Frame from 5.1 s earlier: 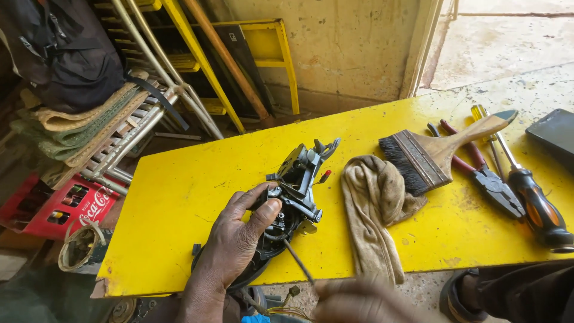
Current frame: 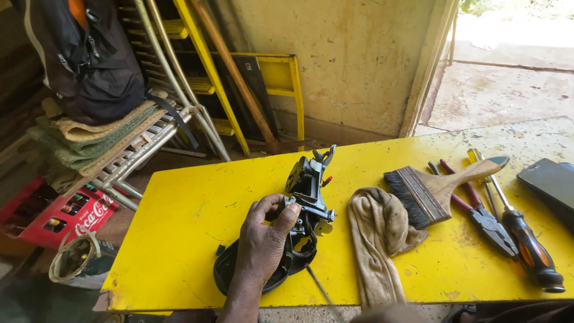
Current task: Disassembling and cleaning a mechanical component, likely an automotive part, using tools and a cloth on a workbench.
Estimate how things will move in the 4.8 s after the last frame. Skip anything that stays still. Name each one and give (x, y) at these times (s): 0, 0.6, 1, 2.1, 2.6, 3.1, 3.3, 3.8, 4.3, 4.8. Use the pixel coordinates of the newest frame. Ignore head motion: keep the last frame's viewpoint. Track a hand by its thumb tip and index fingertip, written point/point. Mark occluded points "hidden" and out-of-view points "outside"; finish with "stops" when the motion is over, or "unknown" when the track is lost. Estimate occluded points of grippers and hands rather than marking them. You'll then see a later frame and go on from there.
black car side mirror assembly: (289, 224) (297, 226) (296, 223) (290, 227) (295, 226) (302, 225) (304, 226) (305, 236) (311, 235) (311, 236)
long screwdriver with dark green handle: (341, 318) (346, 256) (331, 257) (315, 294) (368, 282) (344, 245) (366, 234) (402, 223) (391, 228) (389, 228)
left hand: (294, 206)/(286, 197) (303, 208)/(294, 200) (301, 209)/(291, 203) (291, 212)/(284, 205) (292, 214)/(288, 206) (300, 215)/(291, 205) (302, 227)/(293, 211) (319, 261)/(307, 234) (325, 266)/(312, 240) (322, 267)/(313, 238)
right hand: outside/(355, 317) (317, 239)/(317, 243) (311, 263)/(313, 265) (296, 306)/(296, 302) (346, 296)/(319, 252) (316, 243)/(316, 244) (337, 230)/(334, 230) (373, 206)/(366, 202) (360, 215)/(353, 198) (360, 216)/(356, 214)

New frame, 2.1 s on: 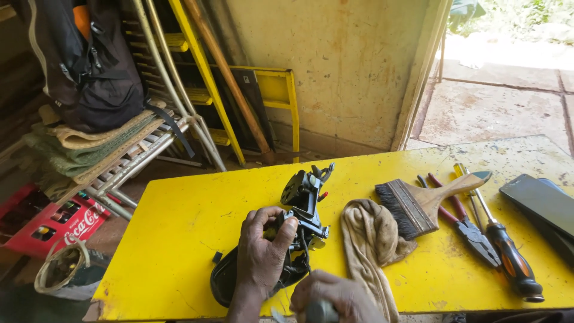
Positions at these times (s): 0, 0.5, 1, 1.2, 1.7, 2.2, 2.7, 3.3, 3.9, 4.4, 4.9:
black car side mirror assembly: (291, 235) (297, 234) (304, 233) (305, 235) (306, 244) (313, 243) (312, 244) (303, 253) (306, 254) (306, 252) (302, 249)
long screwdriver with dark green handle: (316, 301) (368, 290) (344, 253) (365, 243) (400, 233) (389, 238) (387, 238) (375, 250) stops
left hand: (293, 221)/(285, 214) (295, 222)/(289, 214) (302, 223)/(292, 214) (304, 236)/(295, 220) (321, 269)/(309, 242) (326, 273)/(315, 248) (323, 275)/(315, 246) (322, 270)/(306, 238) (325, 266)/(306, 244) (330, 257)/(311, 260) (327, 248)/(320, 253)
right hand: (298, 312)/(298, 308) (346, 303)/(320, 260) (317, 251)/(317, 252) (337, 239)/(334, 239) (371, 216)/(365, 212) (359, 225)/(352, 208) (359, 226)/(355, 224) (347, 241)/(340, 229) (350, 243)/(344, 230) (351, 248)/(342, 230) (349, 242)/(344, 225)

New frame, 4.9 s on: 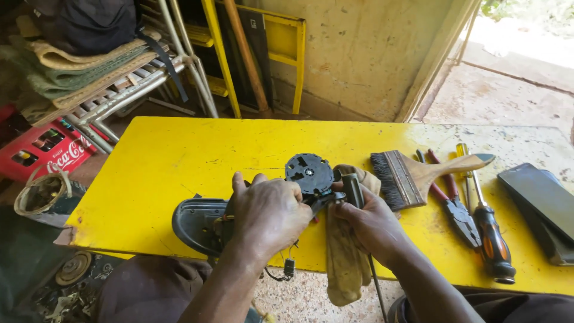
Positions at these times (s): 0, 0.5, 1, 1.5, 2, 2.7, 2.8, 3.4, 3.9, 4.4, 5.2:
black car side mirror assembly: (283, 206) (288, 205) (285, 207) (281, 206) (277, 203) (286, 202) (287, 202) (273, 201) (273, 202) (248, 192) (259, 196)
long screwdriver with dark green handle: (361, 220) (363, 218) (360, 219) (358, 224) (356, 225) (359, 223) (359, 223) (355, 222) (355, 224) (340, 219) (340, 232)
left hand: (308, 208)/(300, 212) (310, 206)/(301, 206) (304, 204)/(298, 207) (304, 203)/(296, 208) (297, 198)/(294, 200) (294, 193)/(295, 197) (292, 195)/(293, 199) (279, 196)/(281, 198) (273, 195)/(285, 193) (259, 169)/(263, 169) (264, 151)/(269, 170)
right hand: (332, 206)/(330, 189) (330, 205)/(331, 194) (333, 207)/(332, 197) (337, 220)/(331, 203) (334, 219)/(328, 194) (339, 214)/(329, 191) (339, 215)/(328, 191) (330, 214)/(321, 187) (329, 217)/(323, 181) (312, 204)/(308, 192) (314, 209)/(312, 212)

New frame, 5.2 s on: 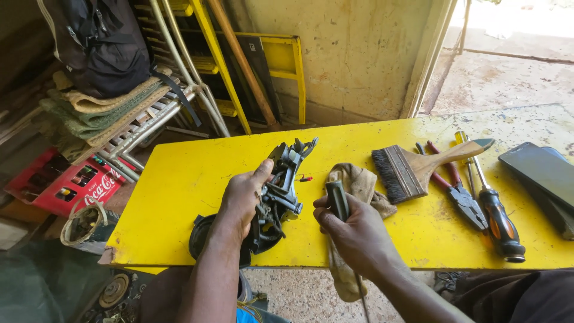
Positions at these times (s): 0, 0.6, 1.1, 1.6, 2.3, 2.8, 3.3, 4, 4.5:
black car side mirror assembly: (269, 202) (271, 207) (280, 209) (282, 207) (273, 209) (282, 210) (291, 205) (271, 206) (274, 207)
long screwdriver with dark green handle: (344, 226) (335, 206) (337, 206) (334, 208) (328, 212) (333, 210) (339, 206) (337, 206) (325, 201)
left hand: (268, 161)/(276, 179) (260, 184)/(271, 208) (252, 183)/(265, 207) (269, 197)/(270, 192) (269, 188)/(268, 180) (267, 194)/(270, 182) (269, 195)/(271, 184) (253, 187)/(263, 175) (262, 195)/(272, 177)
right hand: (318, 208)/(317, 211) (308, 186)/(308, 187) (315, 201)/(318, 191) (314, 206)/(312, 188) (301, 198)/(300, 185) (309, 202)/(308, 185) (318, 205)/(316, 180) (310, 192)/(312, 179) (287, 194)/(295, 192)

